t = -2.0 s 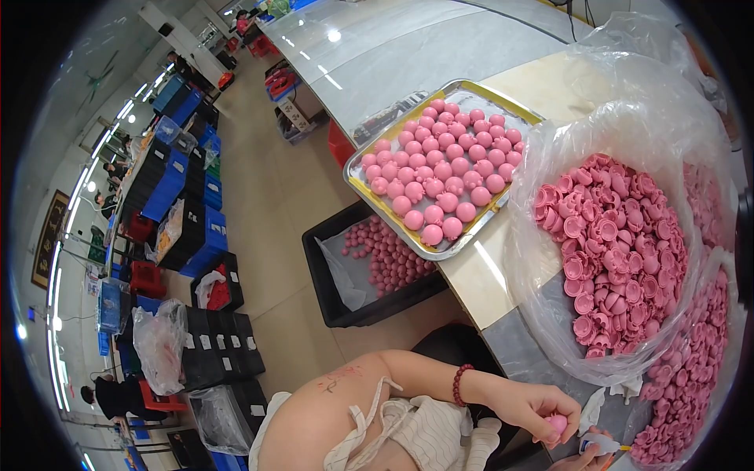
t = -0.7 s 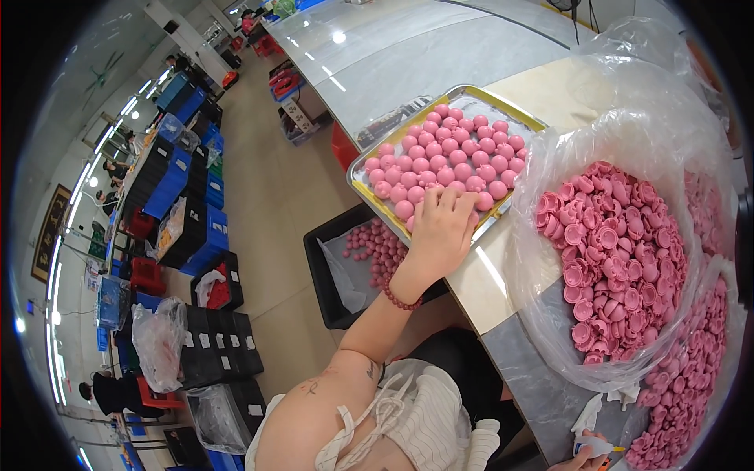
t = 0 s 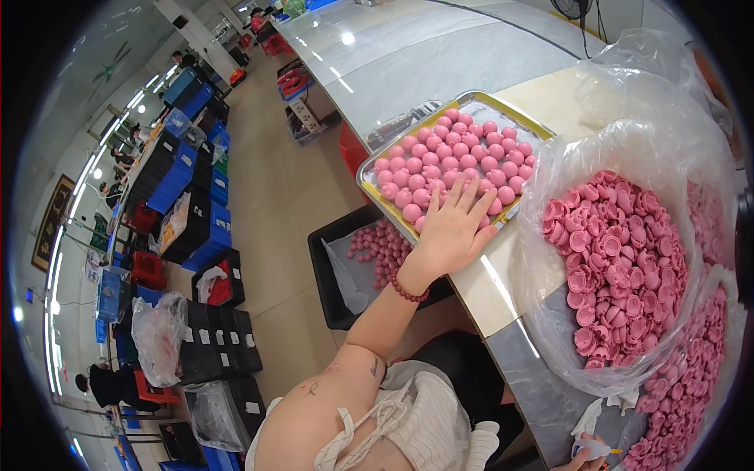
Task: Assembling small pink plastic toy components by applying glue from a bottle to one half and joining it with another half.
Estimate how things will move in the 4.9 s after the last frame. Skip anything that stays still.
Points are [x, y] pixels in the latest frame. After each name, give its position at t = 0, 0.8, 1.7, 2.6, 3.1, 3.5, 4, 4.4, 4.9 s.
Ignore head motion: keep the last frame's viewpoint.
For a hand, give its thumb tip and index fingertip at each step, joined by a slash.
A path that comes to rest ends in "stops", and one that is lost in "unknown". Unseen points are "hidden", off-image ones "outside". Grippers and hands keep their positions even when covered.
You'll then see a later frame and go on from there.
glue bottle with yellow nozzle: [593, 449] hidden [565, 445] outside outside outside stops
pink rimmed half shell: hidden [578, 288] [570, 419] [558, 436] [561, 436] [563, 436] [564, 438] [565, 437] [558, 434]
left hand: [494, 228]/[491, 188] [562, 308]/[577, 294] [589, 406]/[582, 414] [552, 442]/[569, 425] [547, 441]/[570, 418] [549, 442]/[573, 417] [551, 445]/[574, 419] [549, 447]/[573, 420] [538, 445]/[569, 423]
right hand: [591, 447]/[597, 440] [591, 447]/[601, 437] [569, 460]/[581, 440] outside/[585, 461] outside outside/[583, 464] outside/[587, 464] outside outside/[583, 469]

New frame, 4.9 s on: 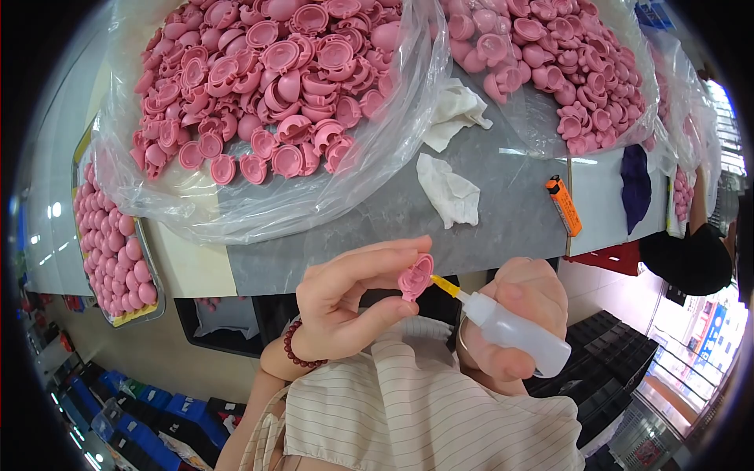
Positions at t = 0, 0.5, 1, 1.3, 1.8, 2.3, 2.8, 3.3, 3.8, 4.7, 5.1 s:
glue bottle with yellow nozzle: [516, 332] [631, 205] [620, 199] [620, 199] [620, 199] [620, 199] [620, 199] [620, 199] [628, 218] [503, 223] [507, 230]
pink rimmed half shell: [416, 277] [388, 290] [386, 281] [381, 258] [382, 254] [406, 259] [422, 272] [408, 266] [353, 280] [369, 296] [380, 289]
pink domed half shell: hidden hidden hidden [574, 131] [504, 202] [504, 217] [435, 273] [414, 273] [359, 287] [373, 301] [384, 292]
left hand: [412, 312]/[407, 253] [368, 309]/[375, 255] [366, 307]/[379, 237] [366, 293]/[374, 221] [370, 290]/[374, 221] [402, 289]/[396, 215] [426, 306]/[429, 245] [418, 298]/[412, 245] [307, 299]/[383, 258] [391, 352]/[373, 275] [379, 329]/[391, 262]
right hand: [514, 396]/[508, 291] [631, 208]/[647, 205] [605, 176]/[625, 163] [567, 133]/[572, 118] [517, 175]/[514, 170] [500, 232]/[523, 199] [430, 282]/[447, 268] [610, 249]/[620, 240] [615, 208]/[628, 197] [509, 231]/[496, 202] [512, 239]/[504, 206]

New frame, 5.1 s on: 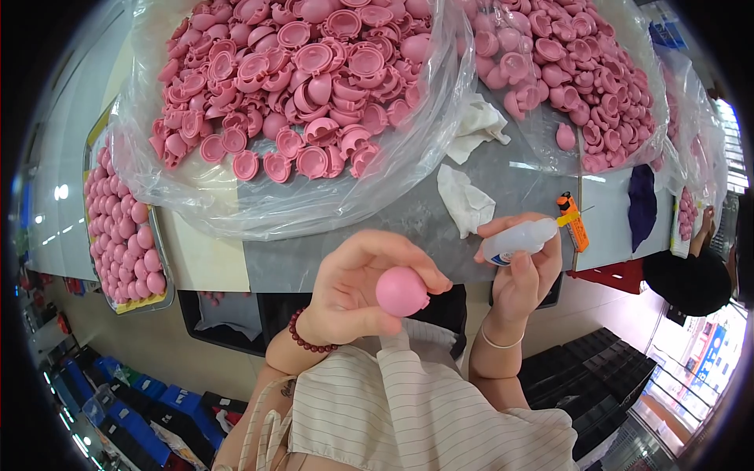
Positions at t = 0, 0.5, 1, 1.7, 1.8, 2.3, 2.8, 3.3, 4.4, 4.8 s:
glue bottle with yellow nozzle: [520, 240] [517, 239] [523, 244] [522, 250] [528, 267] [551, 289] [522, 337] [522, 327] [557, 325] [625, 212]
pink rimmed half shell: [399, 290] [412, 299] [124, 230] hidden hidden hidden hidden hidden hidden hidden
pink domed half shell: [403, 293] [417, 302] [126, 233] hidden hidden hidden hidden hidden hidden hidden
pink rimmed half shell: [246, 165] [246, 165] [246, 165] [262, 190] [332, 274] [428, 279] [439, 278] [438, 279] [429, 272] [405, 282]
left hand: [395, 328]/[411, 264] [421, 332]/[416, 276] [130, 232]/[120, 215] [274, 205]/[252, 210] [366, 289]/[333, 284] [432, 312]/[424, 256] [434, 313]/[425, 252] [433, 317]/[424, 254] [427, 294]/[425, 259] [393, 316]/[393, 255]
right hand: [523, 250]/[516, 218] [517, 246]/[514, 213] [526, 255]/[522, 220] [527, 264]/[521, 227] [534, 282]/[522, 239] [553, 329]/[553, 261] [478, 381]/[502, 299] [483, 372]/[501, 287] [549, 384]/[557, 291] [625, 216]/[643, 215]

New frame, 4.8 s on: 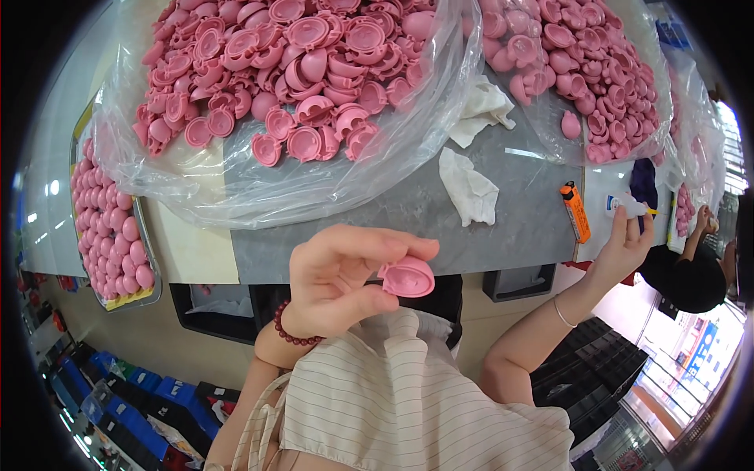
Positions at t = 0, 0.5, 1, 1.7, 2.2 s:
pink rimmed half shell: [408, 278] [380, 248] [427, 260] [436, 266] [425, 255]
pink domed half shell: [570, 125] [570, 125] [462, 258] [451, 267] [432, 263]
left hand: [393, 313]/[394, 248] [362, 291]/[374, 212] [422, 295]/[418, 231] [440, 300]/[437, 245] [437, 315]/[434, 231]
right hand: [627, 210]/[645, 210] [585, 147]/[607, 134] [470, 266]/[475, 245] [446, 284]/[468, 255] [448, 289]/[457, 293]

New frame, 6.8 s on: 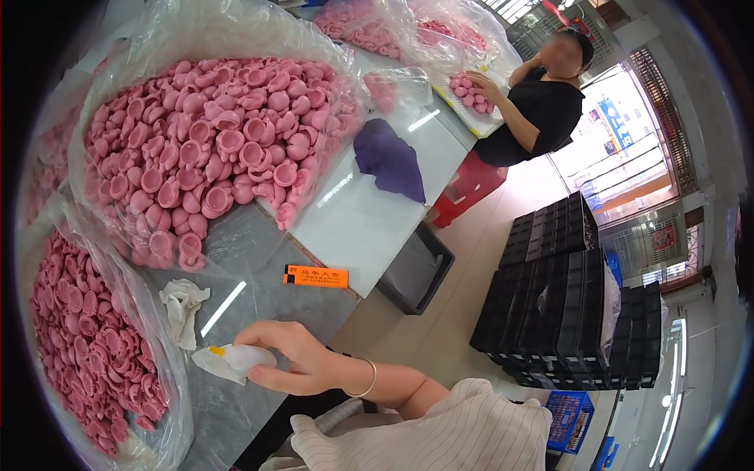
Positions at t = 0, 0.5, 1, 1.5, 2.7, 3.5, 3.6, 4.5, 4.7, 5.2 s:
glue bottle with yellow nozzle: [245, 359] [250, 354] [248, 351] [258, 350] [312, 398] [319, 436] [320, 442] [318, 430] [321, 431] [364, 310]
pink rimmed half shell: hidden hidden hidden [132, 446] [251, 422] [254, 427] [255, 426] [258, 428] [258, 430] [248, 439]
left hand: [134, 465]/[105, 460] [151, 421]/[129, 400] [157, 434]/[125, 422] [140, 445]/[124, 439] [256, 440]/[225, 404] [261, 447]/[232, 408] [261, 447]/[232, 408] [273, 448]/[239, 414] [276, 452]/[240, 420] [256, 457]/[232, 432]
right hand: [257, 372]/[243, 348] [259, 367]/[243, 345] [257, 368]/[243, 344] [263, 368]/[249, 345] [302, 436]/[277, 395] unknown

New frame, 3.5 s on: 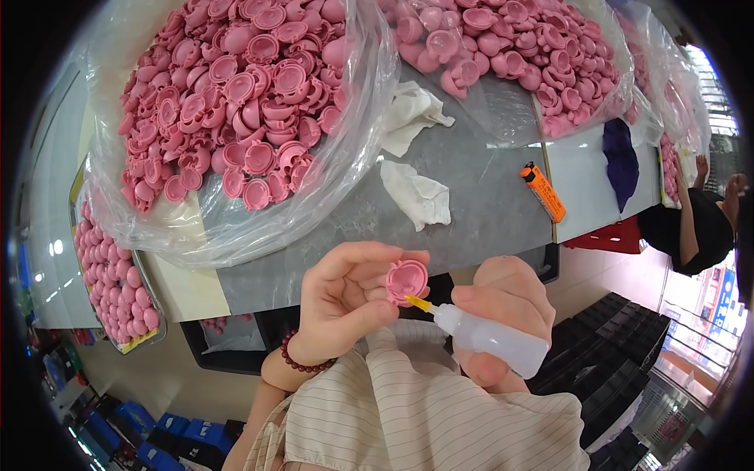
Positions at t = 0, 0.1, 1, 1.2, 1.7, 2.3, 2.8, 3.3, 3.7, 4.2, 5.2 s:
glue bottle with yellow nozzle: [502, 336] [501, 342] [505, 328] [507, 331] [591, 248] [600, 182] stops
pink rimmed half shell: [406, 281] [407, 282] [407, 286] [406, 289] [390, 291] [359, 277] [345, 268] [358, 257] [408, 271] [410, 277] [400, 283]
pink domed half shell: hidden hidden hidden hidden hidden hidden [540, 109] [482, 201] [441, 269] [423, 277] [407, 289]
left hand: [397, 310]/[390, 244] [396, 310]/[389, 245] [405, 319]/[393, 256] [404, 326]/[391, 263] [375, 318]/[378, 271] [328, 294]/[350, 235] [314, 288]/[340, 223] [331, 284]/[348, 222] [404, 301]/[400, 245] [416, 309]/[408, 256] [410, 315]/[400, 262]

